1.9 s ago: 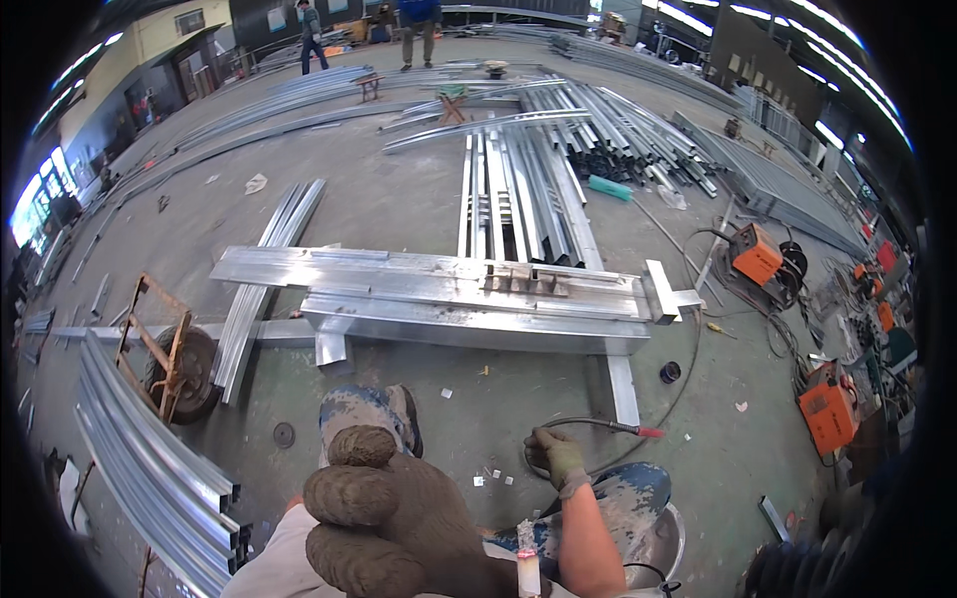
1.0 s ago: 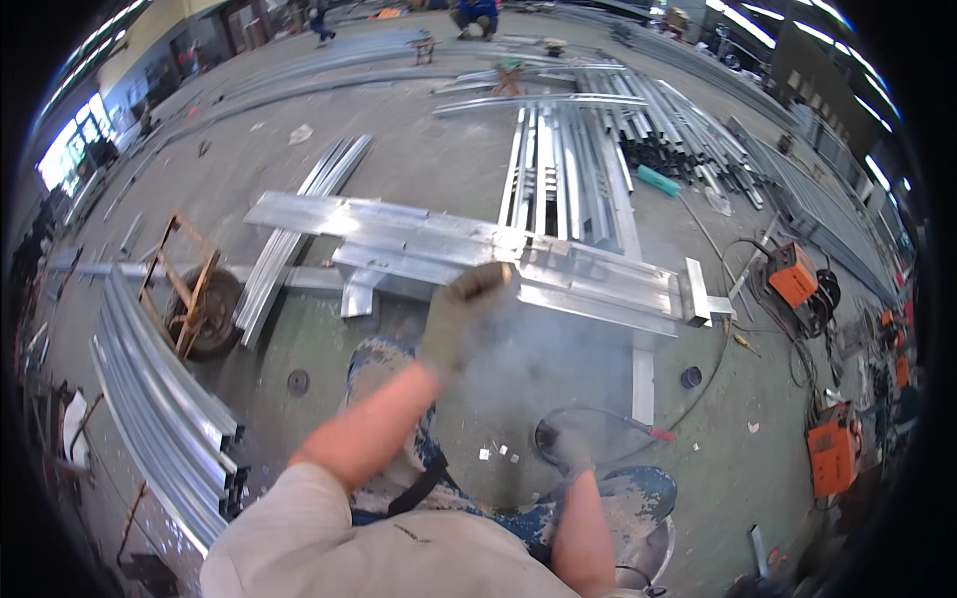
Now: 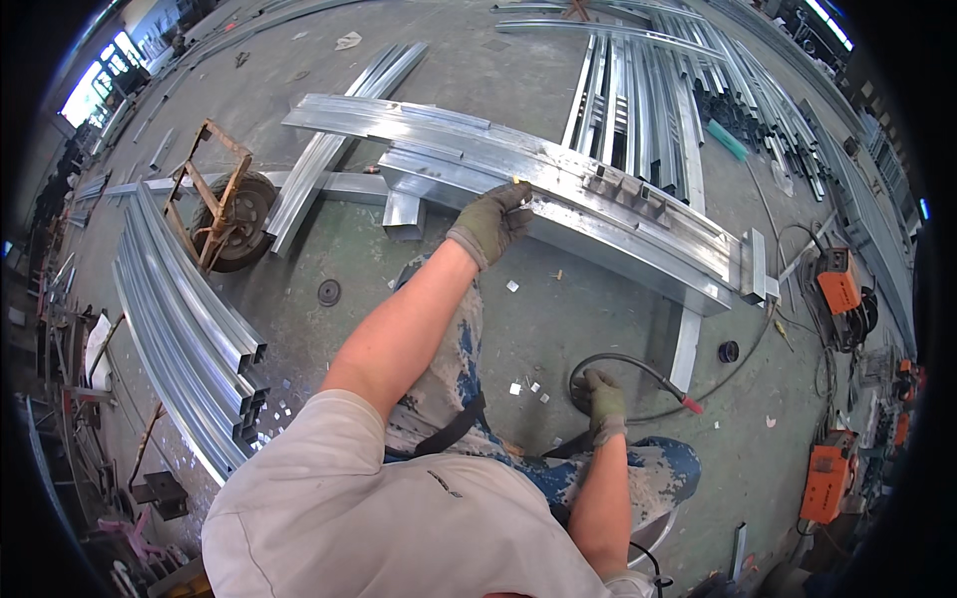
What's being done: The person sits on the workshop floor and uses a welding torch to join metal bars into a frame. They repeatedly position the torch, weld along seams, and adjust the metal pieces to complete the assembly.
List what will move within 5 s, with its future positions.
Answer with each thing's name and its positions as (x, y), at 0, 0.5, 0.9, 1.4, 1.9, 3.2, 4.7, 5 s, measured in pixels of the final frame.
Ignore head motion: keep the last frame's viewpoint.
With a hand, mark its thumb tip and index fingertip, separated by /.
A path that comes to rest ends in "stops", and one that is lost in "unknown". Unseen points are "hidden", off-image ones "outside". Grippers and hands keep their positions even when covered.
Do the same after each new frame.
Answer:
cigarette: (517, 185) (537, 203) (543, 205) (563, 211) (565, 212) (562, 228) (670, 402) (684, 474)
left hand: (518, 191)/(524, 186) (543, 211)/(535, 209) (547, 211)/(541, 209) (566, 222)/(560, 220) (568, 225)/(563, 220) (564, 240)/(560, 232) (662, 409)/(692, 398) (684, 472)/(720, 463)
right hand: (589, 370)/(584, 371) (583, 375)/(578, 377) (583, 378)/(577, 380) (579, 374)/(576, 374) (584, 380)/(580, 381) (699, 385)/(696, 382) (681, 376)/(672, 373) (678, 374)/(669, 373)

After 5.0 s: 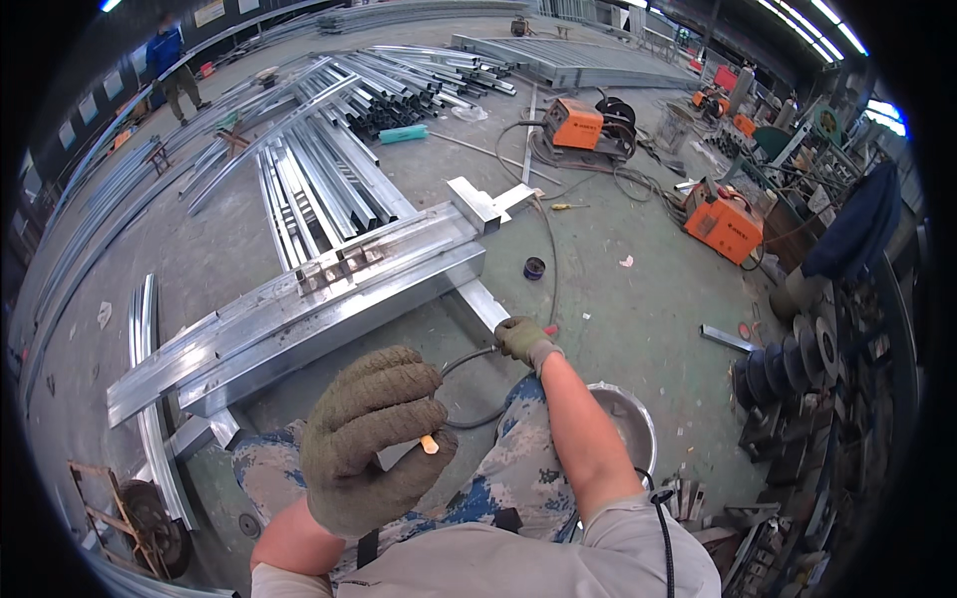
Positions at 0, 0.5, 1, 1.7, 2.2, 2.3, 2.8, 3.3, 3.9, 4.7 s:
cigarette: (429, 444) (464, 521) hidden hidden (315, 329) (291, 330) (291, 347) (295, 348) (300, 353) (308, 352)
left hand: (446, 436)/(439, 412) (483, 497)/(480, 472) (514, 576)/(506, 574) (511, 565)/(525, 565) (327, 338)/(319, 321) (296, 338)/(289, 330) (295, 353)/(289, 347) (299, 356)/(292, 351) (306, 354)/(301, 350) (313, 357)/(307, 354)

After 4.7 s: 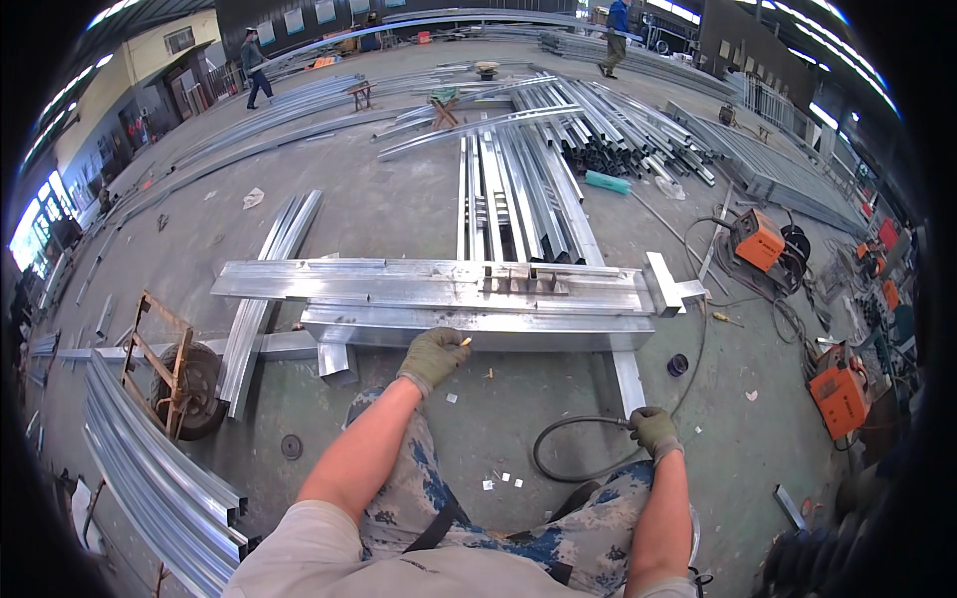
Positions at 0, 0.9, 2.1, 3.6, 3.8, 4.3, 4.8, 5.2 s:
cigarette: (465, 342) (465, 342) (460, 345) hidden hidden hidden hidden (616, 452)
left hand: (468, 350)/(461, 344) (467, 350)/(462, 343) (463, 352)/(459, 347) (607, 584)/(630, 596) (615, 587)/outside (634, 582)/(664, 588) (643, 578)/(670, 585) (623, 442)/(644, 415)

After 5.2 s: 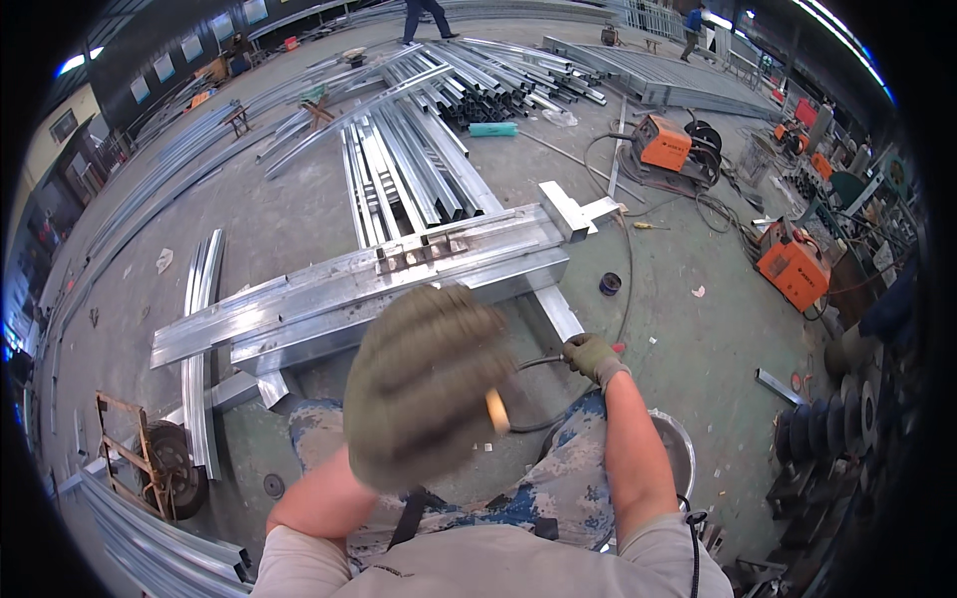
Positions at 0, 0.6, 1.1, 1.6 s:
cigarette: (496, 410) (363, 313) (358, 320) (360, 323)
left hand: (508, 395)/(510, 363) (370, 321)/(364, 315) (363, 327)/(356, 320) (365, 329)/(357, 321)

